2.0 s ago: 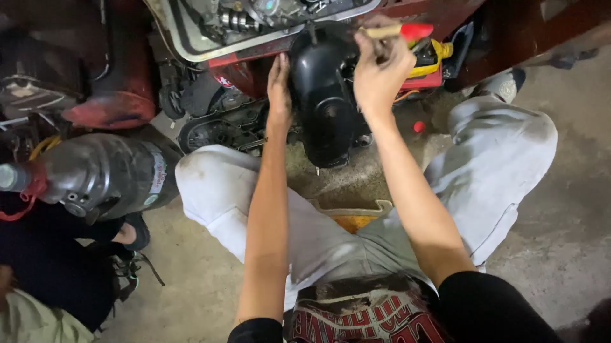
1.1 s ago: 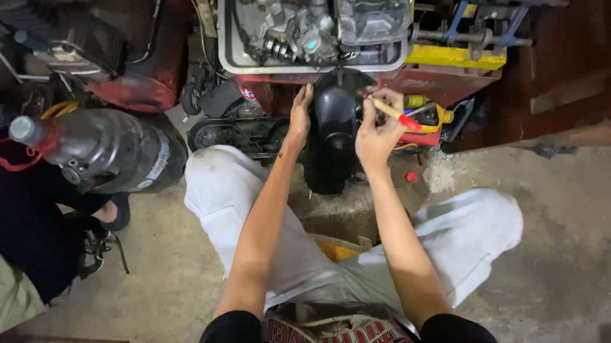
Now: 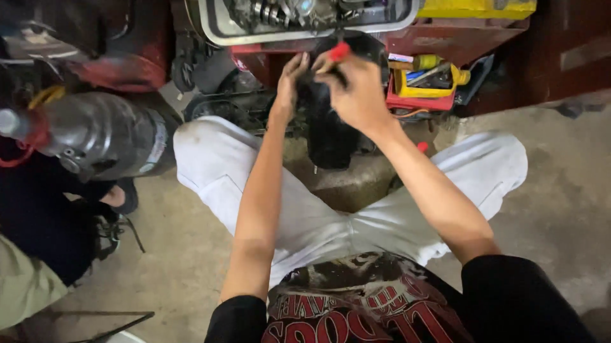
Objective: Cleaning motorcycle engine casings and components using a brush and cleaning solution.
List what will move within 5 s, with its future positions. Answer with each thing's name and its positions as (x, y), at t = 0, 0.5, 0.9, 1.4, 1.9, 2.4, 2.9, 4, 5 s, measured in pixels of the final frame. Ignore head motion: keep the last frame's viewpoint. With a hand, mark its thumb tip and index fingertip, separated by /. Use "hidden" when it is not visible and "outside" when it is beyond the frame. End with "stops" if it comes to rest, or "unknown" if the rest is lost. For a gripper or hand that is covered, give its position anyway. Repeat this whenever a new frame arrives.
wooden paintbrush with red tip: (329, 62) (314, 64) (287, 126) (318, 99) (319, 157) (308, 155) (393, 62) (373, 37) (391, 64)
left hand: (305, 61)/(312, 55) (307, 61)/(316, 55) (305, 51)/(316, 50) (305, 55)/(317, 52) (306, 52)/(319, 47) (311, 55)/(322, 48) (311, 53)/(325, 49) (302, 58)/(307, 50) (309, 62)/(312, 51)
right hand: (320, 79)/(323, 74) (322, 78)/(312, 74) (304, 128)/(291, 114) (329, 112)/(313, 104) (325, 155)/(318, 146) (318, 152)/(314, 146) (370, 74)/(372, 63) (358, 56)/(355, 46) (365, 68)/(366, 77)

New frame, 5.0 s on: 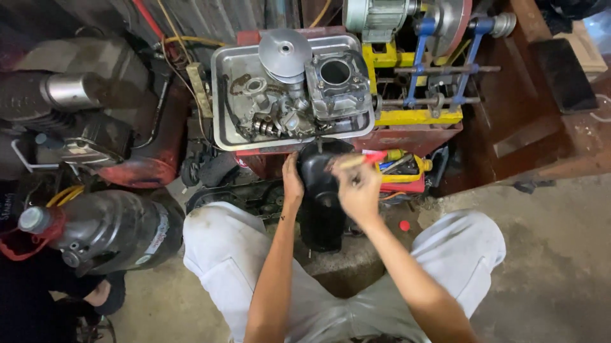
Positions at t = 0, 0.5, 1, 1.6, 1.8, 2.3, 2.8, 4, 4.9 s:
wooden paintbrush with red tip: (354, 162) (350, 164) (351, 164) (314, 192) (328, 165) (334, 175) (342, 165) (339, 177) (374, 196)
left hand: (295, 157)/(298, 149) (298, 163)/(297, 153) (294, 157)/(296, 155) (293, 155)/(292, 153) (299, 153)/(299, 152) (299, 156)/(310, 157) (298, 158)/(300, 152) (296, 159)/(301, 155) (246, 112)/(233, 80)
right hand: (335, 166)/(337, 172) (331, 165)/(330, 169) (342, 164)/(335, 174) (308, 192)/(304, 194) (318, 169)/(319, 173) (330, 181)/(326, 184) (334, 173)/(338, 181) (328, 175)/(327, 181) (361, 206)/(361, 199)

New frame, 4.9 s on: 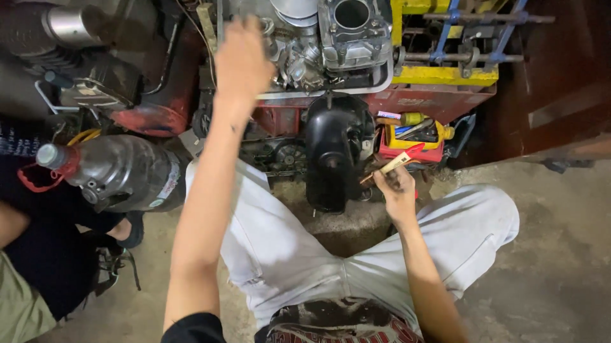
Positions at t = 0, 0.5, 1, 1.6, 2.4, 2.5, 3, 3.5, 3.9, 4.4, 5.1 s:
wooden paintbrush with red tip: (391, 166) (384, 176) (387, 175) (456, 123) (389, 144) (380, 151) (431, 136) (410, 130) (484, 125) (422, 167) (440, 158)
flanged metal intake pipe: (270, 36) (274, 38) (238, 19) (337, 132) (329, 135) (326, 141) (320, 149) (333, 150) (324, 143) (323, 141) (321, 154)
red-capped plastic bottle of green cleaner: (410, 201) (410, 201) (410, 201) (410, 201) (410, 201) (410, 201) (410, 201) (410, 201) (410, 201) (410, 201) (397, 178)
left hand: (259, 63)/(246, 23) (282, 46)/(262, 15) (239, 29)/outside (318, 102)/(337, 103) (348, 134)/(332, 109) (345, 144)/(313, 98) (296, 119)/(350, 106) (307, 121)/(341, 118) (299, 124)/(329, 114) (351, 144)/(317, 103) (322, 139)/(330, 127)
right hand: (376, 176)/(377, 167) (368, 188)/(369, 182) (373, 186)/(372, 180) (464, 126)/(440, 115) (348, 161)/(360, 138) (346, 171)/(361, 139) (393, 151)/(392, 144) (362, 147)/(362, 136) (473, 123)/(476, 116) (404, 171)/(421, 174) (425, 177)/(446, 177)

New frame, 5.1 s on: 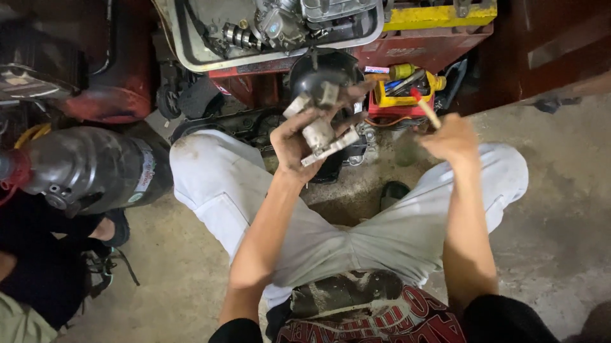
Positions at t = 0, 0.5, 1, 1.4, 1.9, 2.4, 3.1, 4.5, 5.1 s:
wooden paintbrush with red tip: (432, 116) (427, 34) (469, 98) (478, 80) (496, 45) (465, 12) (450, 0) hidden (486, 4)
flanged metal intake pipe: (321, 131) (369, 139) (326, 109) (379, 146) (331, 95) (324, 90) (329, 90) (334, 94) (333, 95)
red-capped plastic bottle of green cleaner: (411, 148) (511, 69) (399, 93) hidden hidden (348, 34) (347, 25) (362, 5) (387, 20)
left hand: (313, 113)/(320, 99) (380, 159)/(402, 57) (341, 114)/(334, 122) (405, 171)/(428, 87) (326, 82)/(348, 42) (282, 62)/(325, 37) (289, 63)/(328, 47) (296, 65)/(343, 50) (293, 66)/(338, 50)
right hand: (419, 139)/(440, 136) (406, 69)/(446, 67) (452, 83)/(436, 115) (413, 72)/(377, 97) (515, 4)/(474, 29) outside outside outside outside

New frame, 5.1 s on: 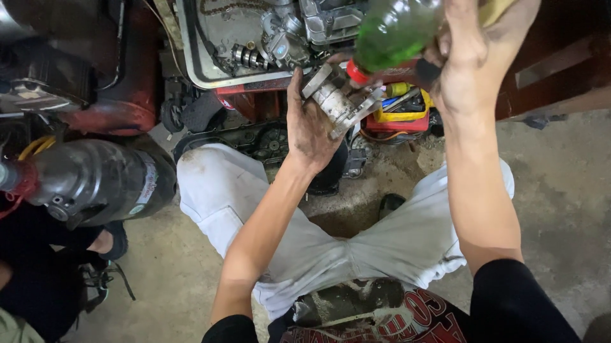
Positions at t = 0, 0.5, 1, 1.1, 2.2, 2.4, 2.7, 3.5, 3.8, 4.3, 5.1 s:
wooden paintbrush with red tip: (482, 19) (415, 50) (429, 50) (468, 49) (410, 157) (411, 157) (416, 155) (487, 52) (422, 49) (414, 60) (435, 53)
flanged metal intake pipe: (337, 100) (339, 102) (339, 101) (334, 102) (325, 98) (327, 98) (330, 100) (340, 100) (339, 104) (350, 105) (346, 102)
red-capped plastic bottle of green cleaner: (399, 29) (377, 23) (389, 18) (436, 26) (397, 159) stops
left hand: (300, 72)/(343, 58) (300, 74)/(342, 67) (302, 74)/(344, 58) (296, 74)/(336, 58) (287, 74)/(324, 55) (289, 74)/(329, 55) (291, 75)/(331, 56) (306, 74)/(335, 47) (300, 76)/(335, 57) (312, 74)/(350, 60) (295, 76)/(339, 59)
right hand: outside outside outside outside/(480, 21) (402, 160)/(406, 156) (407, 156)/(409, 155) (412, 151)/(416, 152) (455, 68)/(471, 48) (381, 74)/(407, 47) (371, 92)/(391, 58) (402, 80)/(419, 55)

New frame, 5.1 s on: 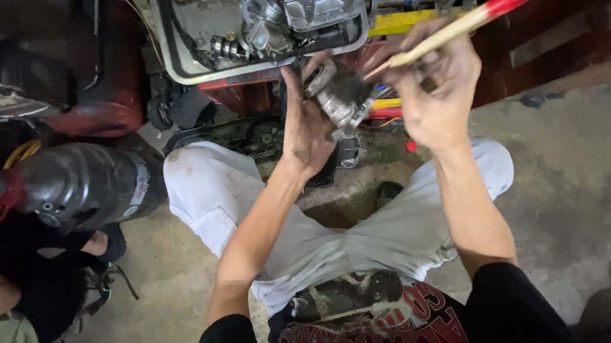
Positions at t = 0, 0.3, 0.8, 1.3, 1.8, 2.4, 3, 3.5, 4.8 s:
wooden paintbrush with red tip: (430, 44) (430, 43) (406, 80) (435, 55) (415, 67) (420, 52) (363, 50) (402, 13) outside
flanged metal intake pipe: (338, 99) (339, 104) (331, 114) (339, 102) (331, 112) (326, 101) (336, 77) (346, 80) (346, 68)
left hand: (282, 74)/(329, 53) (296, 73)/(340, 51) (292, 81)/(340, 74) (289, 75)/(336, 55) (288, 81)/(340, 63) (283, 71)/(333, 55) (298, 46)/(344, 43) (313, 43)/(356, 31) (309, 28)/(350, 17)
right hand: (396, 74)/(411, 47) (397, 76)/(417, 41) (361, 107)/(373, 84) (384, 82)/(409, 53) (375, 106)/(383, 78) (350, 93)/(382, 57) (373, 37)/(380, 33) (371, 44)/(390, 11) (371, 34)/outside

